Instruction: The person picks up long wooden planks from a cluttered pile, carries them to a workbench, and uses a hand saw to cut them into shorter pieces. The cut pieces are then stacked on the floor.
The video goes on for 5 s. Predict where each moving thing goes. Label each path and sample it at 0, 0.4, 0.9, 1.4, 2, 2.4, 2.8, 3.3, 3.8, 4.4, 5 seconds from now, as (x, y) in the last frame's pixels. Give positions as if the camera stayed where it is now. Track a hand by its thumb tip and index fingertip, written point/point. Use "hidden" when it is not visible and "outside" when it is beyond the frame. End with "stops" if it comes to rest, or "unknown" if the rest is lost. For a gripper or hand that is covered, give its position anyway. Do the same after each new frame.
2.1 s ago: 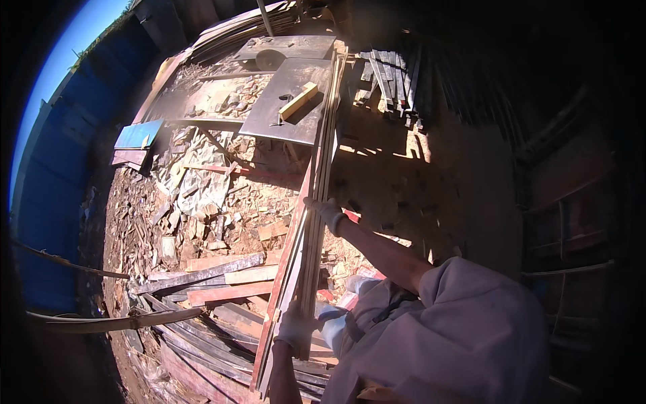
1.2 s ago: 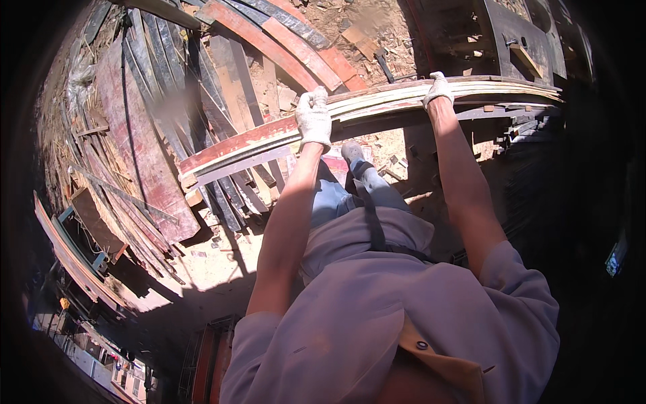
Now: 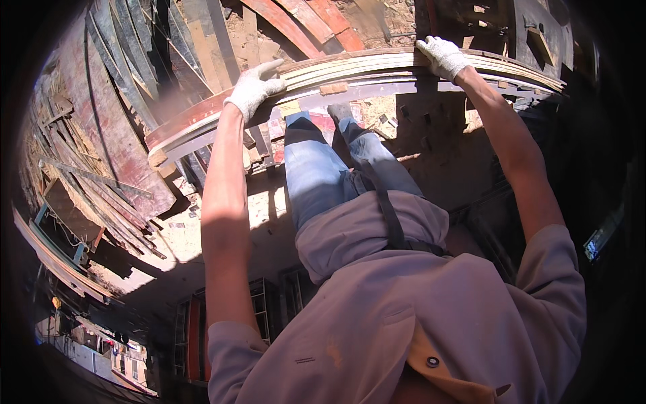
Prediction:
bundle of long wooden strips: (348, 71) (353, 70) (397, 68) (476, 65) (517, 78) (530, 84) (534, 86) (541, 87) (537, 84) stops
sliding saw tabletop with clamped wood block: (540, 35) (540, 35) (540, 35) (540, 35) (540, 35) (540, 35) (540, 35) (535, 34) (536, 29) (532, 14) (518, 18)
short pale-edged wood offcut: hidden hidden hidden hidden hidden hidden (568, 98) (560, 97) (558, 96) (559, 112) (565, 106)
left hand: (285, 82)/(282, 62) (291, 83)/(291, 62) (360, 104)/(358, 40) (340, 100)/(349, 48) (525, 90)/(533, 60) (533, 96)/(543, 84) (529, 92)/(540, 82) (528, 86)/(540, 78) (528, 84)/(541, 79) (527, 78)/(541, 75) (525, 86)/(539, 79)
right hand: (432, 55)/(417, 43) (437, 58)/(421, 43) (406, 53)/(405, 52) (479, 52)/(481, 50) (508, 70)/(507, 66) (518, 101)/(514, 96) (553, 110)/(557, 104) (558, 96)/(559, 94) (558, 95)/(559, 94) (552, 113)/(552, 112) (558, 111)/(558, 110)

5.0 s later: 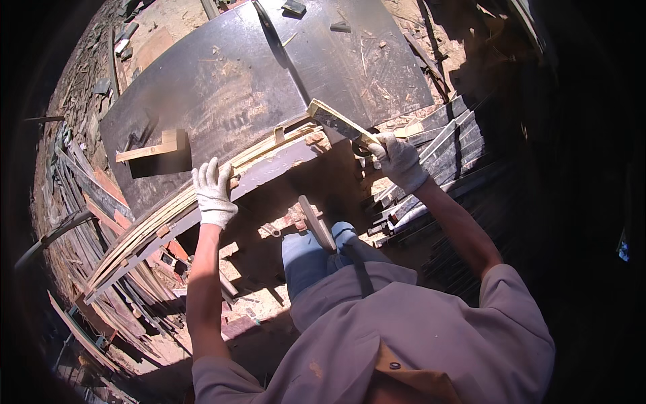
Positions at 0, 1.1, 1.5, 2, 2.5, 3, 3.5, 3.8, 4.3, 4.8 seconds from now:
bundle of long wooden strips: (184, 204) (178, 205) (180, 202) (164, 221) (167, 221) (154, 228) (154, 226) (143, 238) (140, 241) (138, 253)
sliding saw tabletop with clamped wood block: (202, 101) (191, 114) stops
left hand: (227, 196)/(229, 162) (228, 176)/(222, 154) (229, 171)/(228, 155) (247, 163)/(241, 154) (256, 159)/(248, 149) (218, 185)/(209, 170) (201, 188)/(191, 182) (170, 207)/(158, 198) (142, 242)/(134, 228) (141, 228)/(144, 223)
right hand: (371, 145)/(379, 140) (321, 123)/(320, 121) (326, 122)/(326, 122) (288, 142)/(274, 122) (296, 137)/(283, 124) (281, 157)/(271, 135) (292, 131)/(283, 122) (284, 137)/(281, 128) (253, 167)/(254, 157) (183, 248)/(183, 238)

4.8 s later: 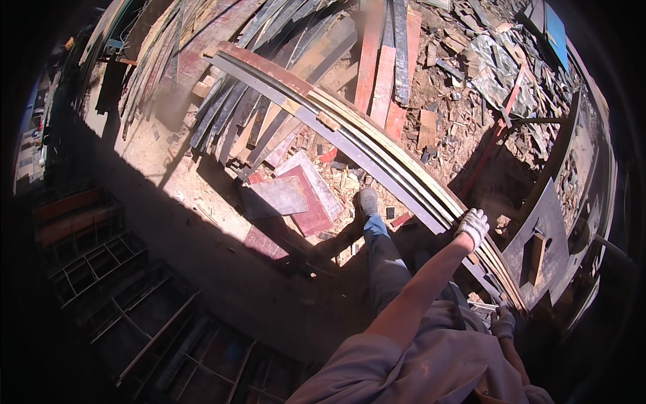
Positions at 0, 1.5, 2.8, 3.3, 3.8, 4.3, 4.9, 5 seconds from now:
bundle of long wooden strips: (399, 167) (471, 255) (513, 289) (494, 303) (511, 297) (505, 274) (495, 275) (496, 276)
left hand: (479, 231)/(479, 227) (440, 225)/(453, 202) (490, 297)/(479, 291) (439, 307)/(453, 288) (465, 295)/(486, 282) (472, 244)/(487, 230) (463, 246)/(481, 233) (465, 248)/(481, 236)
right hand: (493, 313)/(498, 311) (479, 266)/(488, 249) (529, 287)/(519, 272) (517, 310)/(507, 301) (522, 312)/(516, 296) (510, 297)/(523, 291) (505, 297)/(512, 290) (504, 298)/(512, 290)

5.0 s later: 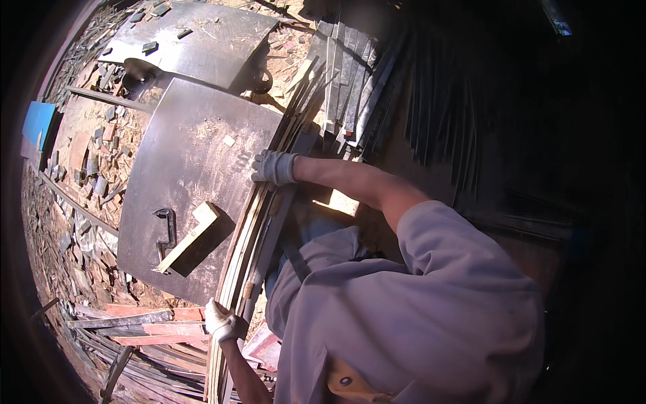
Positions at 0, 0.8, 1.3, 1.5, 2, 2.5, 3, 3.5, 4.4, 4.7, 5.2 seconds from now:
bundle of long wooden strips: (244, 237) (247, 229) (243, 259) (245, 259) (237, 273) (235, 276) (249, 238) (250, 229) (259, 205) (255, 222) (257, 213)
left hand: (232, 309)/(214, 299) (238, 293)/(223, 288) (239, 281)/(228, 275) (239, 275)/(229, 268) (230, 253)/(229, 249) (233, 253)/(232, 249) (234, 285)/(225, 282) (229, 291)/(224, 286) (230, 273)/(230, 272) (234, 278)/(226, 270) (287, 211)/(248, 189)
right hand: (272, 188)/(258, 177) (282, 165)/(266, 154) (290, 152)/(269, 143) (292, 143)/(273, 136) (291, 131)/(277, 124) (292, 138)/(280, 132) (286, 179)/(258, 153) (294, 184)/(262, 160) (308, 90)/(301, 88) stops

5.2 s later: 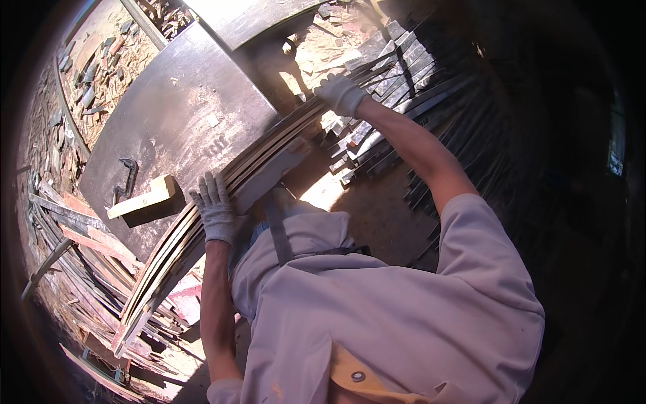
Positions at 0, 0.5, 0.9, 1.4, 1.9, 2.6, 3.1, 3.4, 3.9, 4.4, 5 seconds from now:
bundle of long wooden strips: (212, 202) (228, 185) (243, 194) (265, 211) (266, 221) (276, 214) (223, 226) (216, 229) (200, 233) (191, 226) (187, 252)
sliding saw tabletop with clamped wood block: (172, 136) (172, 136) (172, 136) (164, 117) (165, 121) (181, 126) (189, 131) (196, 143) (192, 134) (162, 135) (162, 135)
bunch of short wooden strips: hidden hidden hidden hidden hidden (356, 107) (361, 119) (348, 80) (335, 80) (304, 95) (272, 116)
flat black wood strip: hidden hidden hidden hidden hidden hidden (392, 169) (274, 5) stops
left hand: (242, 209)/(213, 175) (244, 201)/(220, 174) (234, 196)/(217, 169) (230, 193)/(216, 165) (228, 190)/(214, 162) (223, 185)/(206, 156) (231, 194)/(212, 163) (236, 199)/(216, 169) (247, 208)/(219, 172) (253, 200)/(220, 166) (211, 79)/(219, 72)
right hand: (329, 98)/(323, 93) (329, 104)/(322, 98) (322, 98)/(321, 92) (326, 96)/(320, 88) (322, 93)/(320, 87) (329, 110)/(324, 100) (344, 127)/(343, 118) (328, 95)/(328, 91) (332, 88)/(335, 72) (295, 91)/(294, 83) (275, 125)/(279, 118)

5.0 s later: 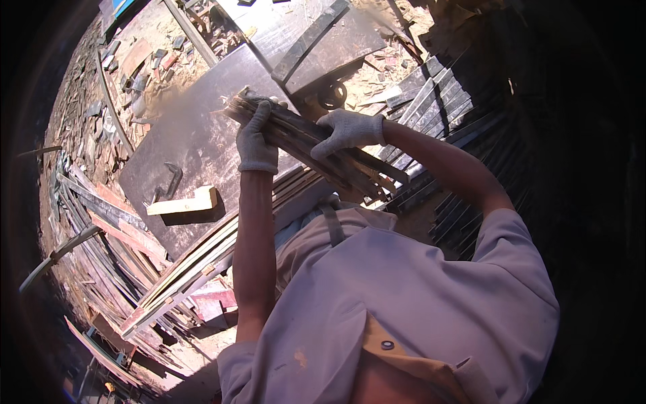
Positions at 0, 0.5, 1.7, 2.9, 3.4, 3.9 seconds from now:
bunch of short wooden strips: (313, 143) (302, 165) (300, 139) (287, 97) (278, 162) (282, 125)
left hand: (261, 103)/(267, 98) (234, 127)/(245, 126) (212, 138)/(217, 134) (301, 190)/(283, 185) (303, 211)/(298, 200) (296, 195)/(289, 198)
right hand: (315, 152)/(320, 147) outside (345, 163)/(346, 164) (343, 128)/(345, 110) (326, 186)/(329, 175) (309, 179)/(307, 169)

